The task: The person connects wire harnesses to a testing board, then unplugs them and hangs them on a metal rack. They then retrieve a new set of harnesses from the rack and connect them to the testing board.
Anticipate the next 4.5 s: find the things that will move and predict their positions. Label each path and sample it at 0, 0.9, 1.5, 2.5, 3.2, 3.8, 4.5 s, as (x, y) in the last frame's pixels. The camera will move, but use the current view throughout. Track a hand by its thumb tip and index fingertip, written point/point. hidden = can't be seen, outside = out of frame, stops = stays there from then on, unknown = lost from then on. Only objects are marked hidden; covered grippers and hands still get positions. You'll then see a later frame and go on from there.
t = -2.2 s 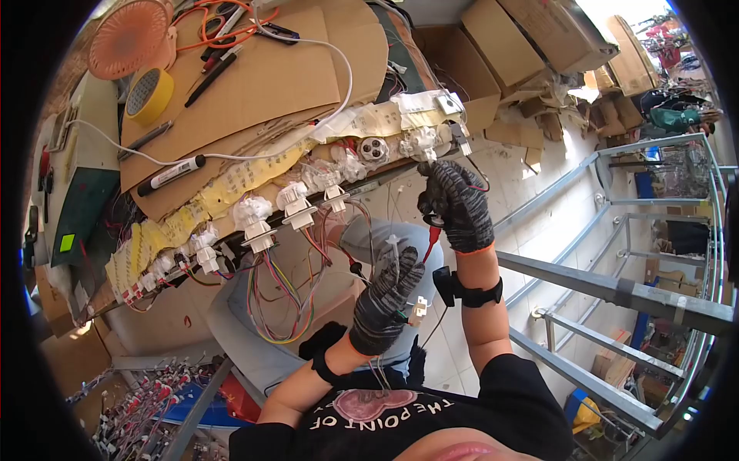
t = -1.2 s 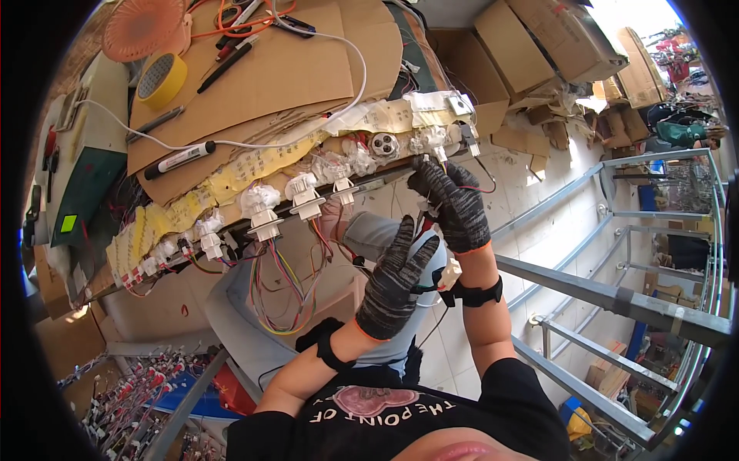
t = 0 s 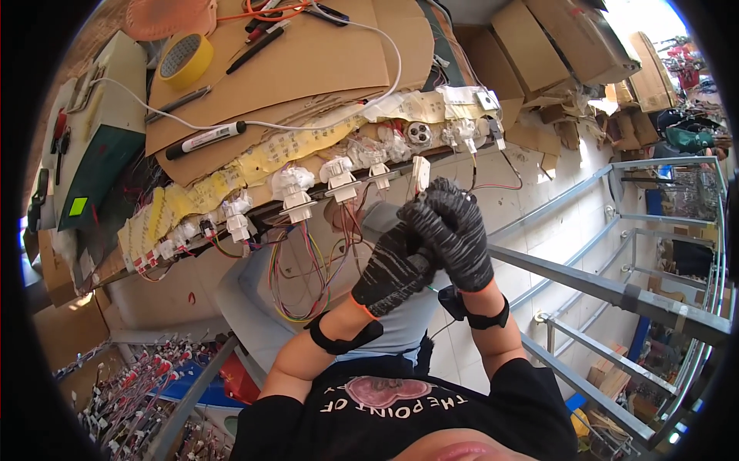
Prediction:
multicolored wire harness: (318, 288) (307, 281) (306, 267) (322, 271) (321, 291) (303, 281) (319, 262)
left hand: (440, 247)/(443, 235) (414, 236)/(416, 212) (431, 239)/(437, 205) (216, 249)/(224, 247) (224, 248)/(225, 254) (216, 241)/(213, 242) (208, 280)/(203, 274)
right hand: (419, 213)/(415, 209) (455, 151)/(423, 148) (441, 153)/(445, 129) (436, 140)/(438, 108) (443, 140)/(447, 108) (429, 153)/(434, 115) (445, 148)/(444, 109)

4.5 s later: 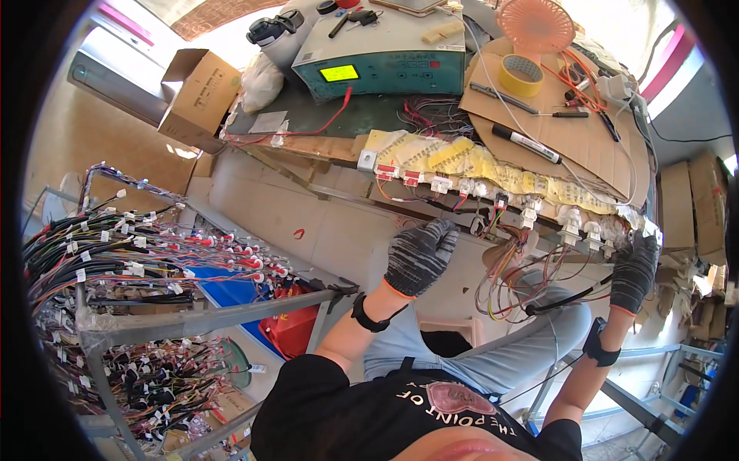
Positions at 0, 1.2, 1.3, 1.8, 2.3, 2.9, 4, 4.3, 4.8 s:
multicolored wire harness: (502, 282) (498, 304) (500, 301) (491, 294) (490, 293) (491, 290) (490, 288) (497, 286) (504, 288)
black and white marker: (527, 143) (527, 143) (527, 143) (527, 143) (527, 143) (527, 143) (527, 143) (527, 143) (538, 221)
left hand: (452, 232)/(448, 225) (439, 273)/(440, 267) (438, 273)/(438, 266) (438, 272)/(440, 263) (429, 254)/(428, 251) (414, 205)/(409, 191) (417, 187)/(418, 186) (441, 187)/(437, 180) (522, 219)/(521, 206)
right hand: (630, 254)/(641, 230) (506, 242)/(526, 248) (532, 241)/(541, 251) (535, 235)/(541, 245) (535, 235)/(538, 241) (540, 233)/(539, 236) (543, 230)/(536, 238) (534, 233)/(537, 238) (554, 250)/(535, 254)

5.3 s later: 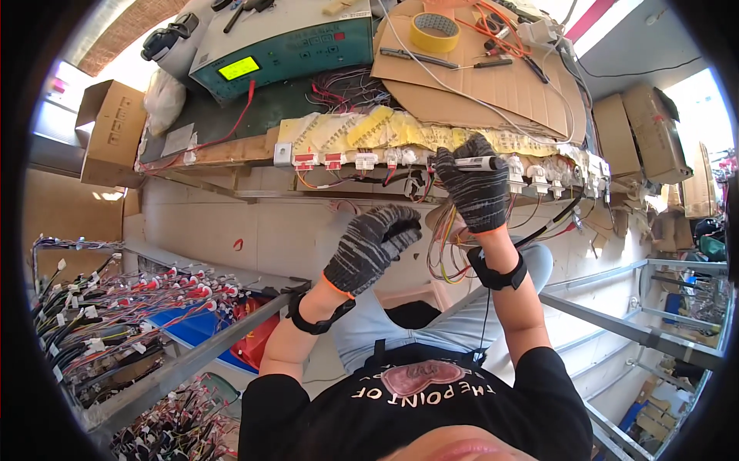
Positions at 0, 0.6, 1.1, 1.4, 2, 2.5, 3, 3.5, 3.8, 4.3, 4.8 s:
multicolored wire harness: (450, 248) (457, 257) (455, 236) (451, 222) (446, 283) (428, 244) (417, 252) (410, 255) (451, 262) (458, 355) (459, 338)
black and white marker: (468, 164) (463, 143) (465, 102) stops
left hand: (415, 236)/(415, 219) (436, 151)/(434, 134) (382, 216)/(378, 195) (407, 206)/(409, 187) (371, 345)/(371, 339) (461, 397)/(488, 381) (607, 443)/(632, 423) (549, 404)/(566, 368) (421, 285)/(407, 256) (395, 388)/(392, 380) (407, 357)/(399, 348)
right hand: (442, 158)/(456, 160) (446, 183)/(442, 180) (422, 272)/(424, 261) (398, 210)/(404, 201) (481, 311)/(473, 287) (574, 160)/(580, 158) (594, 152)/(597, 150) (623, 187)/(623, 185) (648, 271)/(633, 255) (510, 261)/(507, 253) (599, 196)/(598, 193)

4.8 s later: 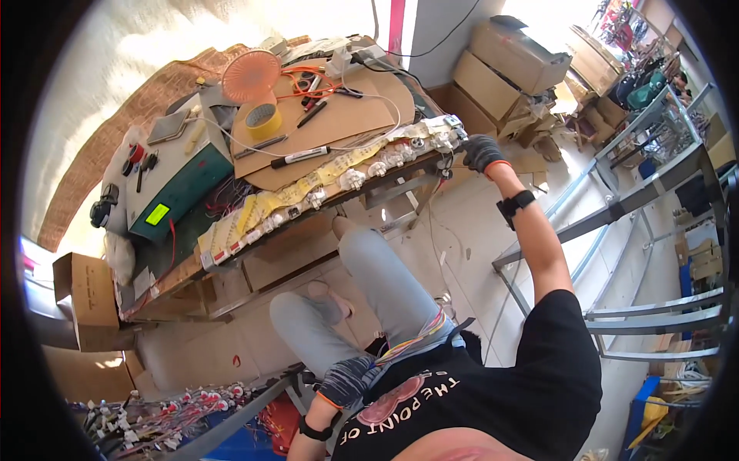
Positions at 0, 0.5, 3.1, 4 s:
left hand: (377, 371)/(369, 368) (363, 364)/(366, 352) unknown
right hand: (472, 143)/(471, 141) (446, 160)/(457, 151) (397, 296)/(387, 290) (369, 340)/(350, 333)

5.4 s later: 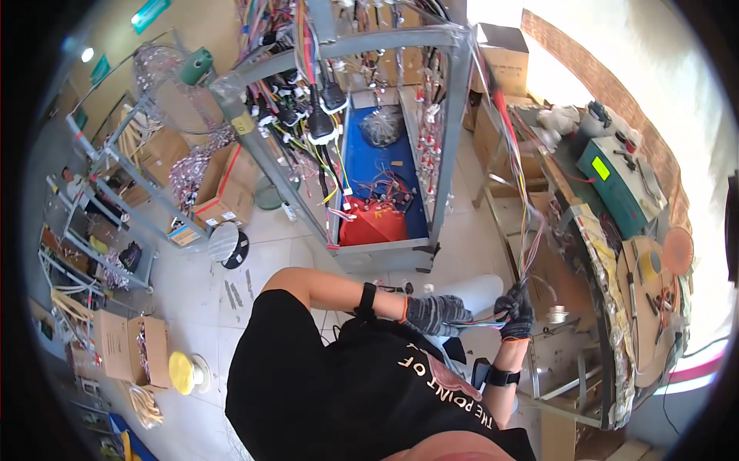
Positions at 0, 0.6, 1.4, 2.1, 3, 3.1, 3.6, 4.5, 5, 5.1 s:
multicolored wire harness: (502, 317) (497, 356) (467, 395) (462, 335) (515, 279) (522, 279) (531, 275) (514, 294) (528, 290) (529, 289)
left hand: (452, 336)/(464, 323) (452, 294)/(469, 293) (456, 313)/(485, 304) (478, 246)/(482, 257) (501, 256)/(499, 262) (501, 240)/(502, 250) (516, 258)/(521, 274) (518, 266)/(520, 272) (530, 271)/(530, 275) (531, 270)/(530, 274)
right hand: (525, 285)/(522, 289) (572, 444)/(571, 443) outside (496, 385)/(512, 380) (567, 231)/(562, 233) (573, 230)/(565, 227) (571, 234)/(562, 232) (570, 246)/(568, 243) stops

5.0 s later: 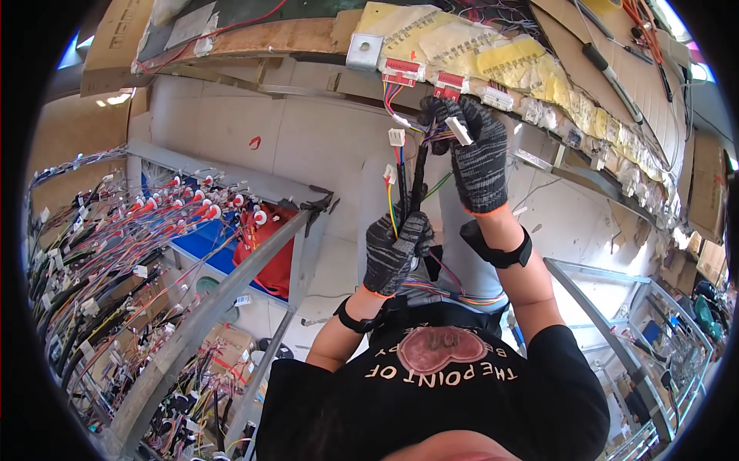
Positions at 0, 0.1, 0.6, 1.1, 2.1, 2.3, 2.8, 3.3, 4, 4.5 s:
multicolored wire harness: (450, 294) (450, 290) (444, 296) (443, 301) (456, 301) (464, 305) (474, 307) (474, 297) (485, 301) (493, 297)
left hand: (419, 216)/(422, 200) (419, 214)/(422, 200) (409, 216)/(416, 194) (407, 208)/(415, 185) (428, 191)/(459, 212) (441, 195)/(473, 223) (475, 188)/(500, 200) (484, 180)/(492, 177) (436, 136)/(473, 132) (497, 126)/(497, 121)
right hand: (445, 109)/(428, 103) (444, 108)/(427, 106) (457, 135)/(445, 110) (473, 140)/(463, 133) (502, 140)/(491, 138) (502, 144)/(480, 136) (518, 129)/(502, 128) (530, 153)/(530, 146) (558, 151)/(548, 147) (554, 153)/(546, 148)

